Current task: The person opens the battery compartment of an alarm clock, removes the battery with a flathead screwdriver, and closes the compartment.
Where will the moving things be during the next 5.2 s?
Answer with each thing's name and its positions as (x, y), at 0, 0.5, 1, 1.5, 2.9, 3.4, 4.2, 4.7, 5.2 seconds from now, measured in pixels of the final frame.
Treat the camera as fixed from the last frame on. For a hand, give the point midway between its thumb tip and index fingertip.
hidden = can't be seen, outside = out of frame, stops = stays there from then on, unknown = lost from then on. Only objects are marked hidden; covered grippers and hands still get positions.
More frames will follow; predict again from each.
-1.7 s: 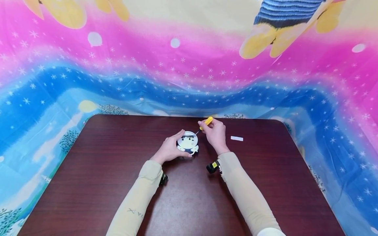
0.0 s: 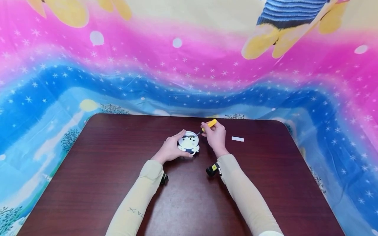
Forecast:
yellow-handled flathead screwdriver: (206, 128) (209, 130) (209, 130) (211, 132) (213, 132) (213, 131) (221, 133) (224, 133) (226, 136)
right hand: (205, 123) (208, 125) (209, 125) (213, 126) (216, 126) (217, 125) (223, 125) (226, 125) (226, 127)

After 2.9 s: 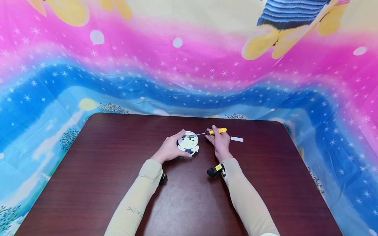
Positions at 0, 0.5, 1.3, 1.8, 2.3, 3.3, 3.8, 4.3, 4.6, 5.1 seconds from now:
yellow-handled flathead screwdriver: (212, 132) (213, 131) (220, 133) (223, 133) (225, 136) (243, 136) (249, 136) (252, 140) stops
right hand: (215, 126) (216, 125) (223, 125) (225, 126) (225, 127) (243, 130) (248, 131) (252, 136) (253, 140) (254, 141)

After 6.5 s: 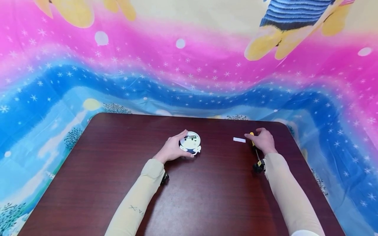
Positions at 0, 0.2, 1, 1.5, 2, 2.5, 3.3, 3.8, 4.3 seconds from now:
right hand: (254, 133) (252, 129) (235, 121) (221, 125) (209, 131) (201, 135) (199, 138) (197, 140) (196, 141)

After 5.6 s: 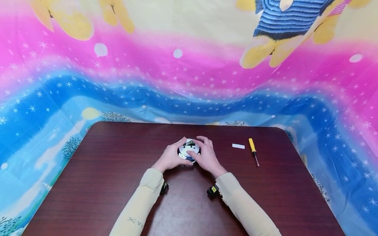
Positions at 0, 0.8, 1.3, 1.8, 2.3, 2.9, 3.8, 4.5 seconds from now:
small dark battery: (190, 144) (191, 142) (193, 141) (193, 140) (195, 138) (198, 137) (206, 136) (212, 137)
right hand: (192, 146) (192, 141) (191, 141) (191, 141) (194, 137) (197, 137) (205, 135) (213, 137)

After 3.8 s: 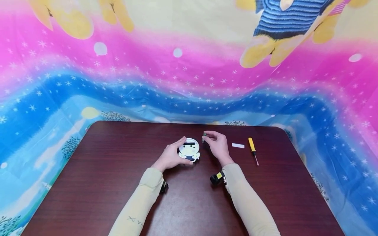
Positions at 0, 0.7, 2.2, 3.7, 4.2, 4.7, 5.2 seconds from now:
small dark battery: (206, 135) (212, 136) (230, 139) (251, 140) (257, 144) (258, 146) (258, 147)
right hand: (205, 134) (213, 136) (231, 138) (255, 139) (260, 142) stops

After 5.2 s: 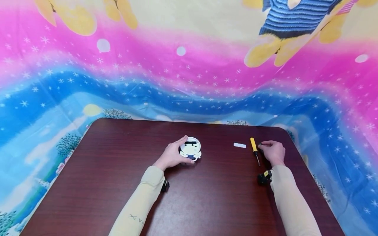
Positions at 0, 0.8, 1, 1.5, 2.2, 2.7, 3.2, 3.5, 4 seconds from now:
right hand: (263, 144) (265, 143) (265, 142) (263, 138) (254, 134) (249, 134) (244, 139) (243, 141) (242, 143)

